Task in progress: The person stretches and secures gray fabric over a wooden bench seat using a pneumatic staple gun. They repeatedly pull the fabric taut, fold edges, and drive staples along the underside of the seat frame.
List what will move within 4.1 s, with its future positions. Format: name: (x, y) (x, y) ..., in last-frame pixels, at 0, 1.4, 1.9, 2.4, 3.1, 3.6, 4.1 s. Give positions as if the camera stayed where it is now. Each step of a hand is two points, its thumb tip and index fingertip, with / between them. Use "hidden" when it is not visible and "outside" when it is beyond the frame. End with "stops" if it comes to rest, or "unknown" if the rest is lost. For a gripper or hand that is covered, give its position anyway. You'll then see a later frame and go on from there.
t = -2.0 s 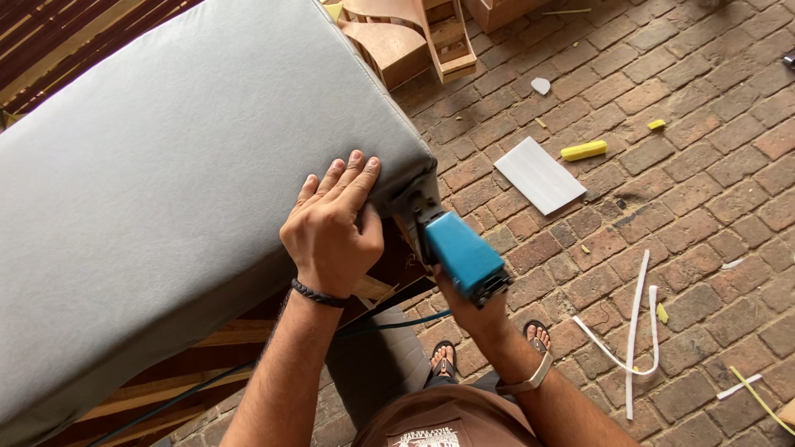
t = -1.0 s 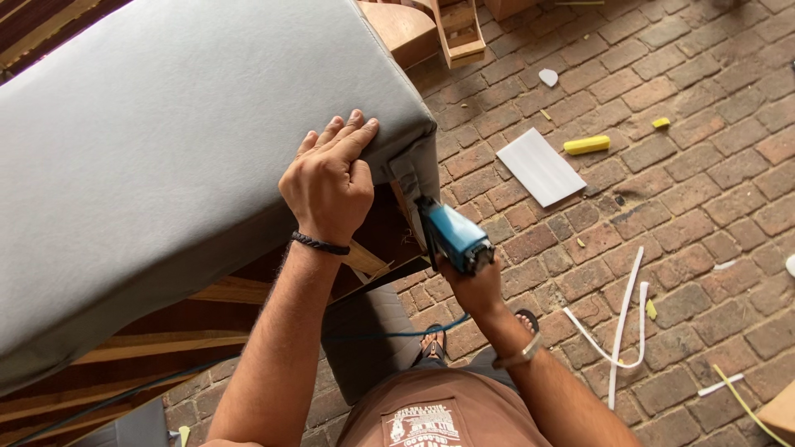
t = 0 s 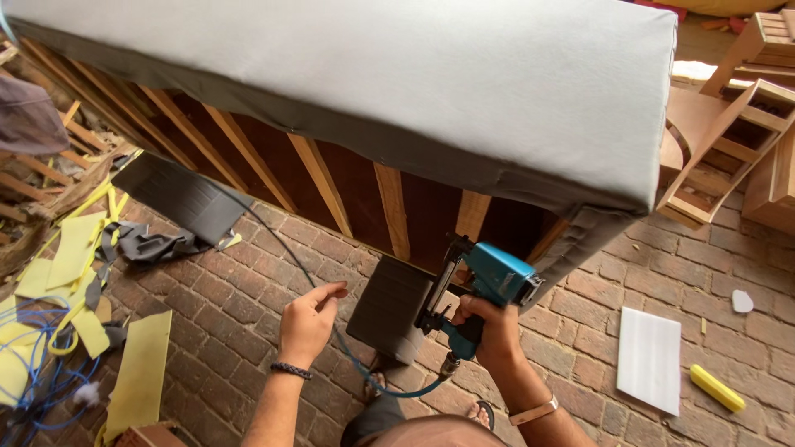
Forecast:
blue pneumatic staple gun with air hose: (481, 292) (369, 195) (373, 199) (373, 209) (298, 176) (281, 163) (246, 153)
left hand: (334, 294)/(343, 281) (411, 97)/(431, 67) (409, 96)/(428, 68) (409, 90)/(427, 65) (333, 75)/(348, 43) (318, 69)/(349, 51) (313, 62)/(350, 56)
right hand: (464, 298)/(464, 289) (404, 199)/(377, 214) (375, 188)/(374, 197) (369, 193)/(365, 193) (318, 176)/(312, 159) (300, 167)/(286, 170) (255, 145)/(253, 140)

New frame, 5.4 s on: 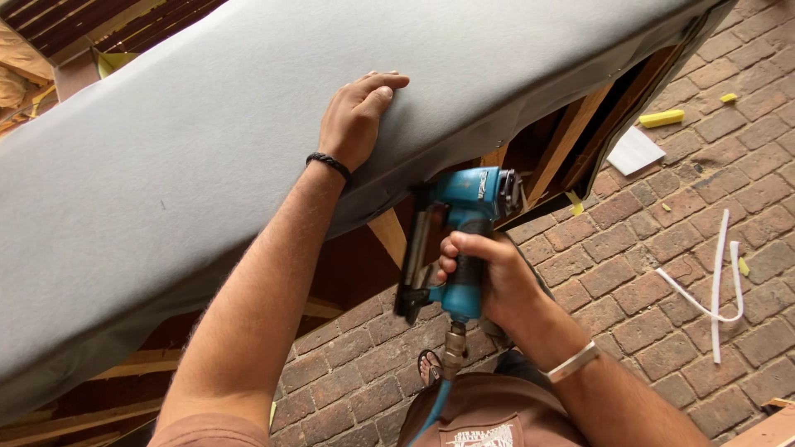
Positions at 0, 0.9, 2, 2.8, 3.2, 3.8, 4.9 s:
blue pneumatic staple gun with air hose: (460, 230) (509, 191) (487, 259) (617, 145) (622, 143) (616, 146) (565, 199)
left hand: (386, 94)/(406, 83) (391, 95)/(406, 89) (381, 149)/(375, 103) (426, 141)/(397, 92) (456, 137)/(432, 92) (458, 135)/(432, 89) (386, 137)/(377, 98)
right hand: (456, 238)/(453, 237) (526, 209)/(522, 183) (466, 273)/(471, 257) (622, 136)/(618, 116) (627, 135)/(640, 135) (617, 138)/(632, 140) (550, 218)/(553, 218)

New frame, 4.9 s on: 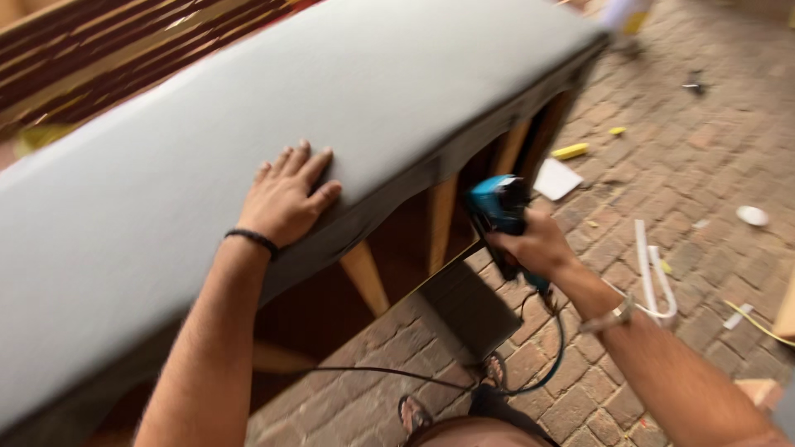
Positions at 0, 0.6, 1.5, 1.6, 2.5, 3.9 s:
blue pneumatic staple gun with air hose: (503, 221) (345, 296) (298, 332) (297, 325) (324, 329) (397, 261)
left hand: (337, 184)/(325, 151) (268, 223)/(262, 182) (202, 177)/(252, 149) (204, 168)/(257, 147) (199, 169)/(241, 164) (229, 188)/(252, 184)
right hand: (493, 239)/(496, 239) (366, 283)/(371, 296) (311, 305)/(291, 306) (310, 307)/(287, 305) (319, 331)/(311, 328) (426, 274)/(415, 255)

